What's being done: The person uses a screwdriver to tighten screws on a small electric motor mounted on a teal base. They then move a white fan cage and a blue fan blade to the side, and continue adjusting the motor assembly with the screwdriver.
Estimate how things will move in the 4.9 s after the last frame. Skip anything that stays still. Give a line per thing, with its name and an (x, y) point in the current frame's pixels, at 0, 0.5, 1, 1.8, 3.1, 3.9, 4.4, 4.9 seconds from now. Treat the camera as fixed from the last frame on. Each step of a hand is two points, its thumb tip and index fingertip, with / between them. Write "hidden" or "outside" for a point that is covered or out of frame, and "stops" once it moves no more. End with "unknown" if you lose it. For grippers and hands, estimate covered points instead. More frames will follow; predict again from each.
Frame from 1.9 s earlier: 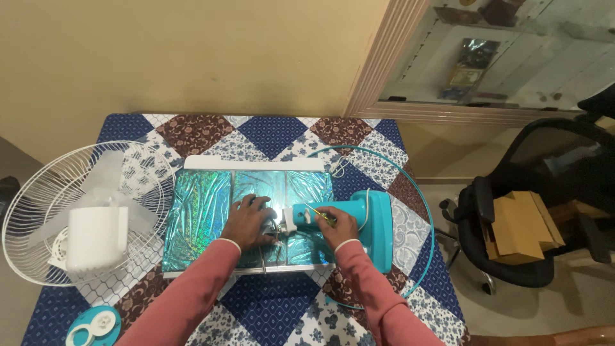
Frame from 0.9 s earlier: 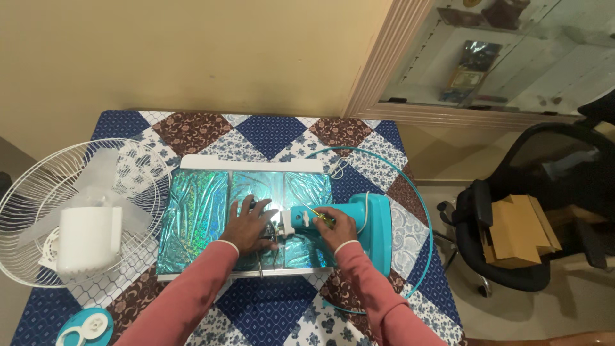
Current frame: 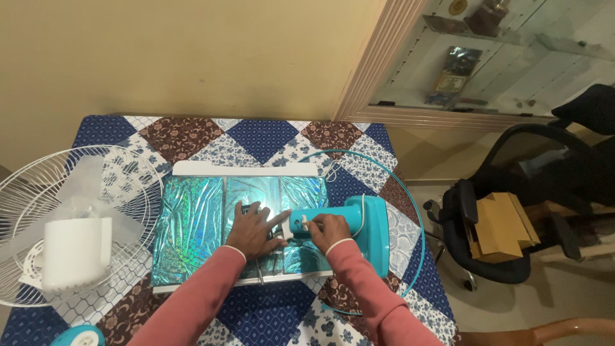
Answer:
left hand: (286, 246)/(289, 210) (288, 244)/(289, 210) (287, 245)/(289, 211) (289, 243)/(286, 203) (289, 244)/(277, 219) stops
right hand: (310, 223)/(313, 222) (308, 223)/(311, 225) (303, 227)/(311, 232) (311, 233)/(312, 225) (310, 235)/(311, 232) (307, 234)/(310, 231) (299, 222)/(308, 220) (308, 229)/(299, 222)

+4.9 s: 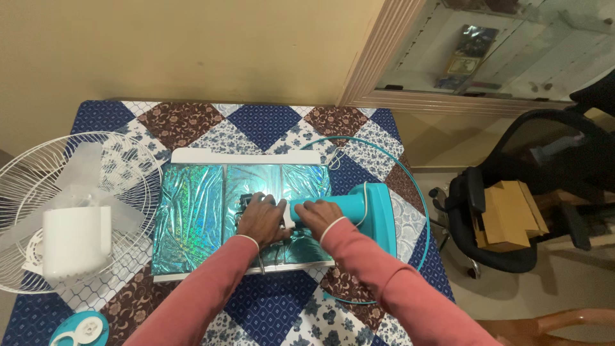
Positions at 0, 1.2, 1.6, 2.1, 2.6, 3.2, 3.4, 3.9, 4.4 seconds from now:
right hand: (310, 218)/(301, 211) (299, 213)/(303, 199) (299, 210)/(299, 203) (311, 218)/(295, 205) (306, 209)/(312, 206) (313, 210)/(308, 211) (315, 211)/(306, 213) (308, 210)/(311, 199) (313, 211)/(311, 206)

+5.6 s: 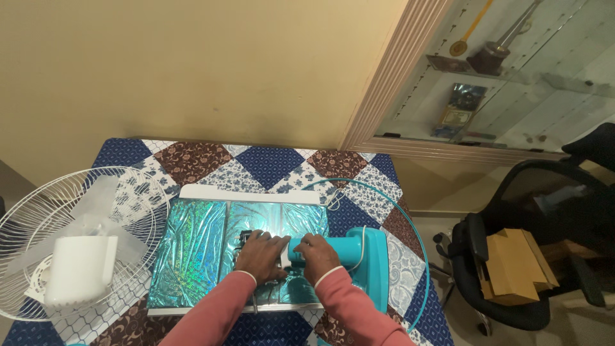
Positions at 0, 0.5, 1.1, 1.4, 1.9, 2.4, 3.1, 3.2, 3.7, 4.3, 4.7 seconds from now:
right hand: (307, 256)/(297, 248) (305, 254)/(308, 251) (298, 254)/(305, 245) (300, 249)/(306, 249) (305, 256)/(295, 250) (303, 245)/(310, 247) (301, 245)/(310, 250) (303, 246)/(310, 250) (307, 258)/(297, 248) (304, 251)/(301, 243) (307, 253)/(297, 247)

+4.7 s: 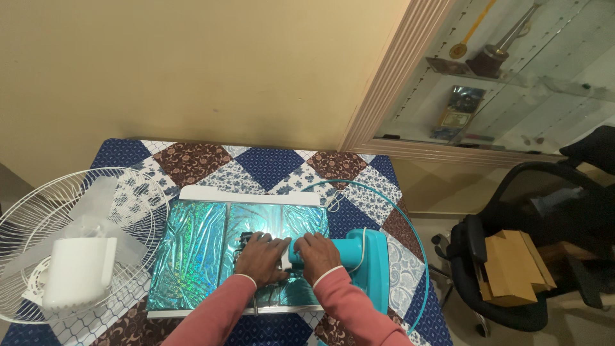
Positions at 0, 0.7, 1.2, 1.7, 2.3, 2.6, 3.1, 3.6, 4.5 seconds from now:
yellow-handled screwdriver: hidden hidden hidden hidden hidden hidden (317, 252) (323, 252) (286, 241)
left hand: (286, 278)/(288, 238) (282, 285)/(288, 233) (277, 281)/(280, 242) (278, 276)/(280, 243) (276, 276)/(280, 244) (278, 275)/(281, 242) (278, 274)/(280, 242) (293, 269)/(281, 251) (291, 281)/(277, 262)
right hand: (308, 256)/(298, 250) (303, 250)/(311, 252) (310, 257)/(301, 252) (299, 250)/(306, 251) (310, 262)/(297, 255) (298, 267)/(295, 267) (310, 252)/(309, 246) (312, 265)/(316, 247) (286, 253)/(287, 244)

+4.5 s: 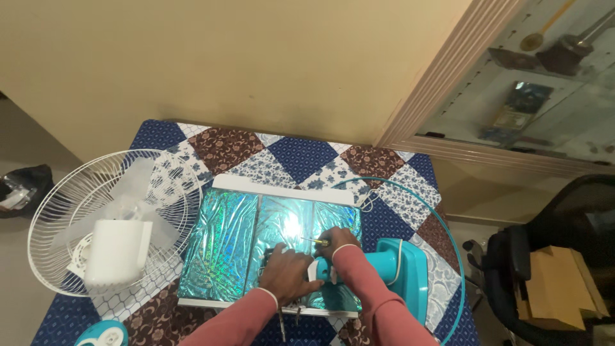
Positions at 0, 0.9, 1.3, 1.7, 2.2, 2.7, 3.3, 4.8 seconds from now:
yellow-handled screwdriver: (318, 241) (349, 245) (360, 255) (346, 248) (336, 236) (326, 276) (353, 240) (359, 238)
left hand: (322, 286)/(308, 264) (320, 281)/(309, 254) (315, 279)/(300, 266) (310, 280)/(297, 270) (312, 280)/(306, 279) (313, 273)/(303, 271) (320, 262)/(328, 243) (316, 254)/(326, 250)
right hand: (317, 253)/(319, 244) (337, 247)/(337, 244) (346, 257)/(342, 255) (337, 249)/(335, 245) (330, 236)/(329, 228) (327, 282)/(324, 272) (336, 245)/(340, 242) (345, 246)/(348, 245)

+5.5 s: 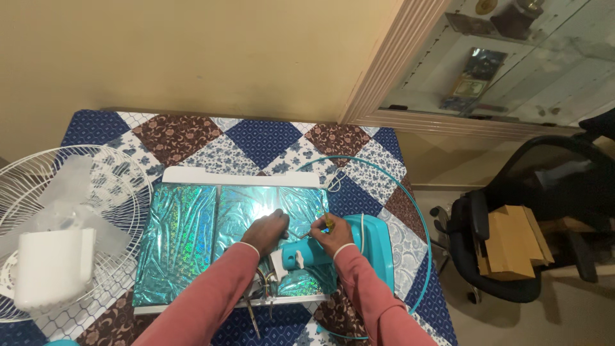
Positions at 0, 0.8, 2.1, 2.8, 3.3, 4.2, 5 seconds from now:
yellow-handled screwdriver: (327, 219) (325, 214) (333, 239) (331, 245) (306, 254) (130, 316) (123, 324)
small metal bolt: (305, 235) (295, 221) (307, 243) (304, 251) (273, 263) (81, 340) hidden
left hand: (287, 231)/(283, 227) (286, 228)/(286, 222) (305, 255)/(298, 243) (303, 263)/(298, 253) (269, 274)/(266, 264) outside/(66, 343) outside
right hand: (313, 231)/(316, 227) (304, 219)/(302, 212) (318, 245)/(313, 237) (311, 251)/(307, 242) (281, 267)/(279, 254) (99, 338)/(107, 322) (114, 339)/(117, 336)

